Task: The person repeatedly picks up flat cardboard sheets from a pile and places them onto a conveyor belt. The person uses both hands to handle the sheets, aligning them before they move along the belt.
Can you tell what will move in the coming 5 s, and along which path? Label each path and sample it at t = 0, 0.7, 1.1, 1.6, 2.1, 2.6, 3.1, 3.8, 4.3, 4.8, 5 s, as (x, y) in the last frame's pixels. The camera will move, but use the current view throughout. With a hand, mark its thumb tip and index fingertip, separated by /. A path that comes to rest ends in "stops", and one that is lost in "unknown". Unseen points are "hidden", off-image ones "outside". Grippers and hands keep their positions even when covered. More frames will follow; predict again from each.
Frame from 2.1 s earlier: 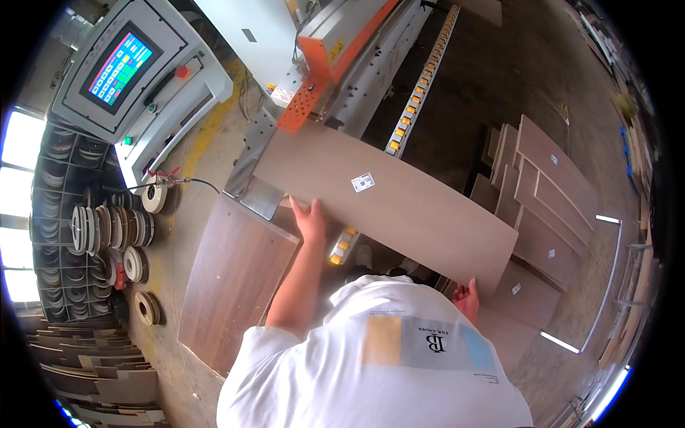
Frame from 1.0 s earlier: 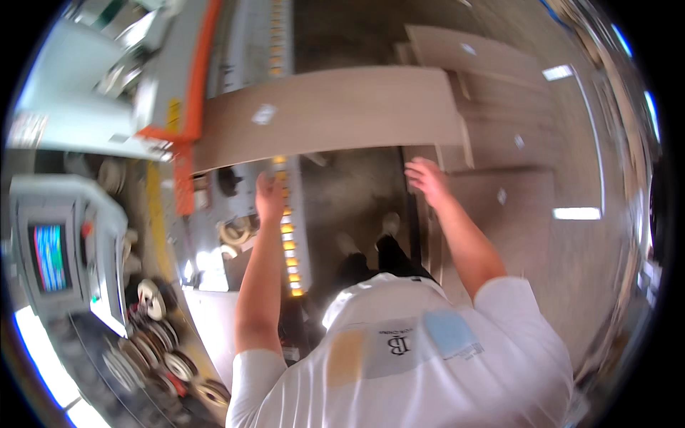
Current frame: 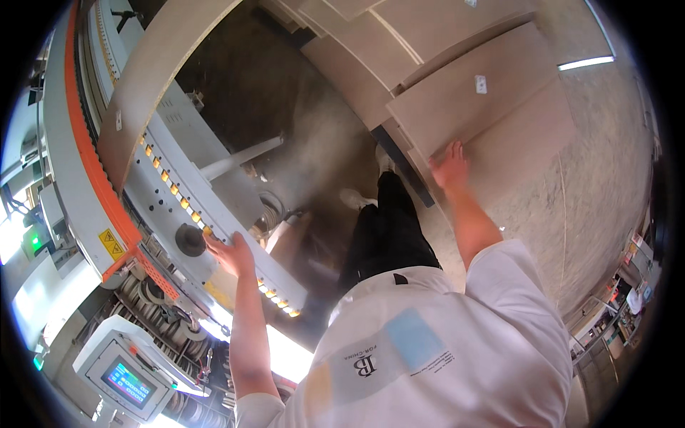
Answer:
long brown board with label: (474, 91) (468, 124) (452, 184) (355, 248) (300, 280) (235, 307) (216, 290) (180, 239) (77, 27) stops
left hand: (233, 235)/(203, 234) (261, 231)/(233, 221) (352, 227)/(342, 218) (260, 289)/(266, 281) (234, 286)/(243, 285) (244, 294)/(228, 302) (240, 270)/(232, 281) (210, 245)/(203, 255) (228, 237)/(225, 231) (229, 234)/(228, 231) (229, 233)/(221, 232)
right hand: (432, 160)/(454, 143) (424, 177)/(408, 179) (394, 219)/(375, 223) (440, 167)/(430, 169) (473, 153)/(463, 153) (442, 170)/(436, 171) (397, 167)/(395, 162) (353, 110)/(355, 106) (321, 159)/(322, 157) (422, 162)/(421, 166) (418, 142)/(418, 147)

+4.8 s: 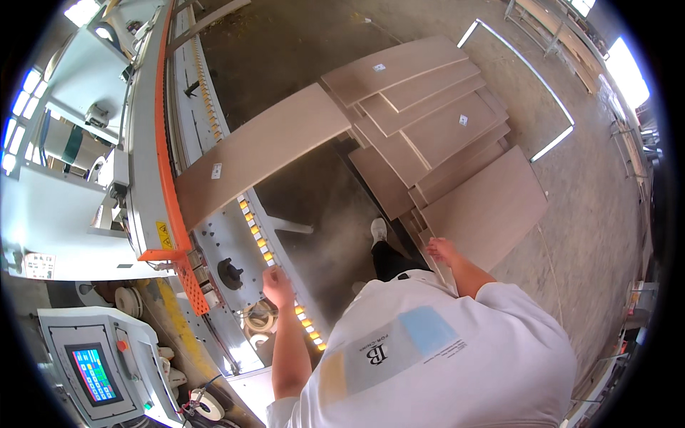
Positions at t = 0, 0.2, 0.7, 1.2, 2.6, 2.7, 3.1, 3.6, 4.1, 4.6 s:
short brown board with label: (452, 128) (452, 128) (452, 120) (458, 121) (348, 203) (345, 205) (287, 249) (246, 284) (236, 267) (191, 70)
left hand: (279, 269)/(277, 268) (277, 270)/(267, 270) (279, 277)/(260, 278) (277, 280)/(259, 284) (305, 272)/(309, 264) (301, 278)/(305, 268) (260, 320)/(261, 311) (272, 300)/(261, 313) (258, 290)/(248, 299) (248, 262)/(238, 263)
right hand: (429, 238)/(429, 242) (426, 226)/(426, 231) (431, 166)/(437, 178) (440, 174)/(443, 185) (429, 170)/(434, 178) (426, 170)/(431, 179) (379, 184)/(382, 193) (338, 249)/(343, 242) (324, 237)/(327, 232) (326, 204)/(327, 204)

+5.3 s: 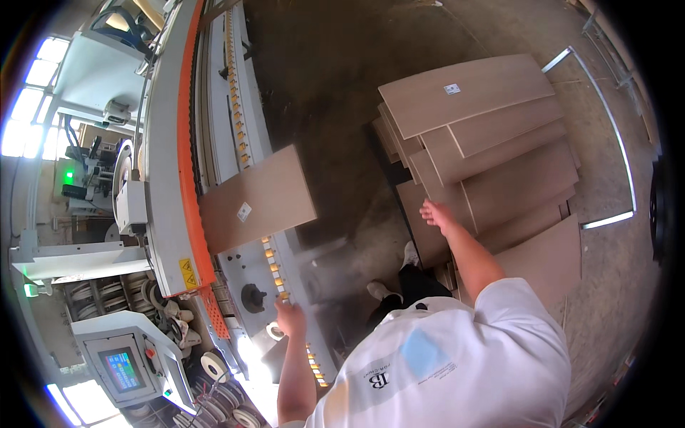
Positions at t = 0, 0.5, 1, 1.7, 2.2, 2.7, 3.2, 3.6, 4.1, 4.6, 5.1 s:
long brown board with label: (467, 92) (462, 94) (472, 123) (449, 200) (393, 241) (363, 274) (344, 292) (328, 296) (322, 284) (320, 239) (317, 177)
left hand: (295, 307)/(280, 298) (295, 311)/(280, 304) (294, 309)/(279, 301) (377, 271)/(381, 274) (307, 317)/(316, 317) (270, 335)/(278, 336) (274, 348)/(256, 357) (286, 339)/(273, 345) (281, 329)/(271, 331) (269, 295)/(258, 295) (298, 301)/(284, 297)
right hand: (426, 200)/(423, 205) (430, 129)/(419, 135) (450, 181)/(442, 190) (416, 276)/(403, 284) (473, 207)/(465, 210) (490, 215)/(480, 220) (495, 256)/(485, 256) (467, 286)/(456, 290) (448, 283)/(444, 287) (435, 244)/(435, 244) (437, 225)/(435, 224)

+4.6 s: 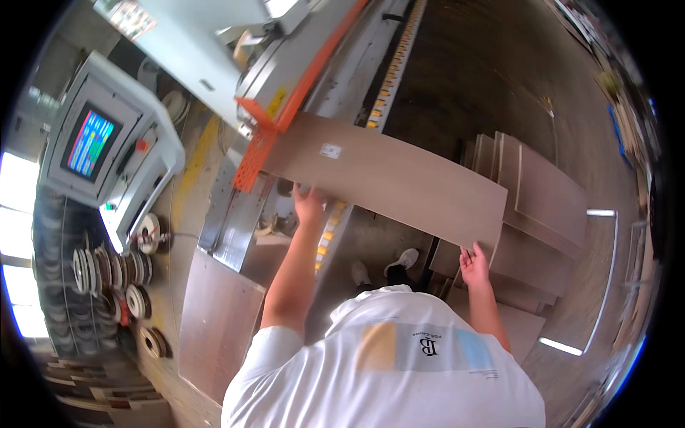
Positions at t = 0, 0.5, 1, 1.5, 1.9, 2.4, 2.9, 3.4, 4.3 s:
long brown board with label: (383, 180) (417, 135) stops
plain brown board: (551, 193) (551, 193) (551, 193) (550, 195) (549, 204) (543, 206) (509, 206) (454, 216) (300, 246)
left hand: (316, 186)/(299, 181) (337, 211)/(326, 199) (328, 215)/(315, 202) (326, 214)/(313, 203) (337, 207)/(324, 191) (436, 216)/(432, 218) (373, 218)/(372, 223) (315, 223)/(317, 228) (296, 274)/(277, 267)
right hand: (475, 242)/(471, 244) (477, 234)/(472, 234) (509, 220)/(502, 229) (515, 218)/(506, 231) (504, 244)/(495, 248) (441, 254)/(430, 255) (516, 252)/(513, 260) (496, 260)/(487, 265) (423, 285)/(419, 286)

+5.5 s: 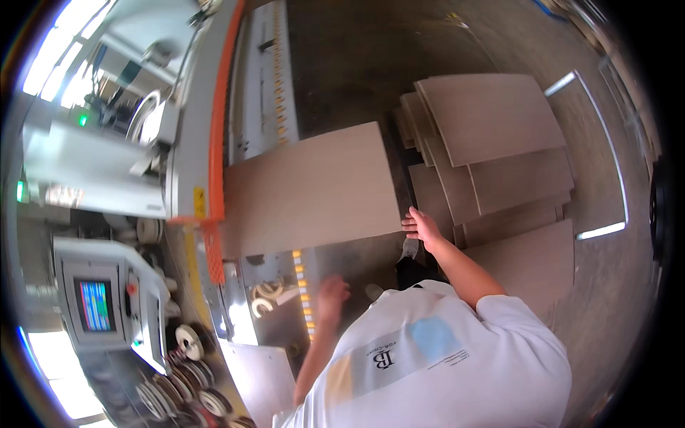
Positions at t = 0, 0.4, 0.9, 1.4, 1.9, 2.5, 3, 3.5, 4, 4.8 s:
plain brown board: (310, 190) (282, 39) stops
wide plain brown board: (492, 116) (492, 116) (488, 121) (478, 141) (450, 164) (394, 195) (382, 234) (353, 251) (332, 257) (329, 239)
left hand: (340, 284)/(340, 277) (359, 311)/(361, 306) (365, 316)/(366, 309) (383, 248)/(383, 248) (374, 221)/(377, 224) (306, 252)/(313, 255) (283, 292)/(293, 294) (270, 330)/(259, 327) (304, 335)/(289, 325) (292, 309)/(276, 300)
right hand: (413, 208)/(407, 216) (451, 190)/(442, 198) (466, 167)/(454, 176) (452, 209)/(442, 219) (436, 229)/(434, 242) (500, 188)/(501, 202) (499, 221)/(498, 234) (483, 240)/(483, 244) (450, 284)/(457, 286) (431, 269)/(438, 266)

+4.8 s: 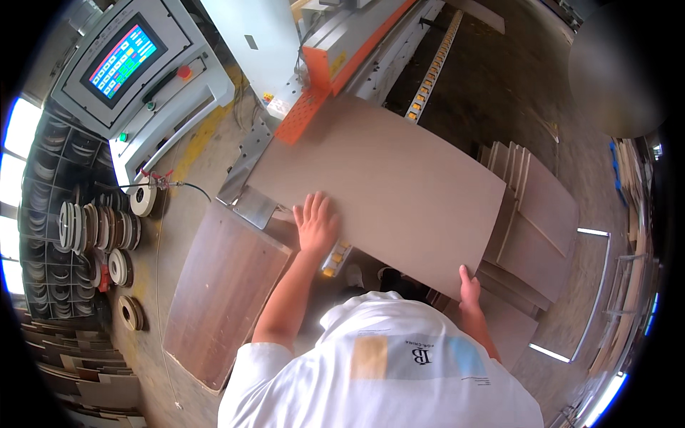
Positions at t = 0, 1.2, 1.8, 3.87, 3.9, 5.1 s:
wide plain brown board: (377, 190) (489, 38) stops
plain brown board: (549, 203) (549, 203) (549, 203) (460, 217) (455, 217) (348, 205)
left hand: (335, 217)/(326, 198) (442, 235)/(444, 229) (491, 216)/(486, 217) (449, 234)/(453, 229) (443, 235)/(448, 230) (306, 257)/(307, 253)
right hand: (464, 266)/(462, 271) (453, 311)/(447, 313) (451, 314)/(442, 315) (506, 283)/(506, 285) (509, 279)/(509, 282) (417, 261)/(409, 257)

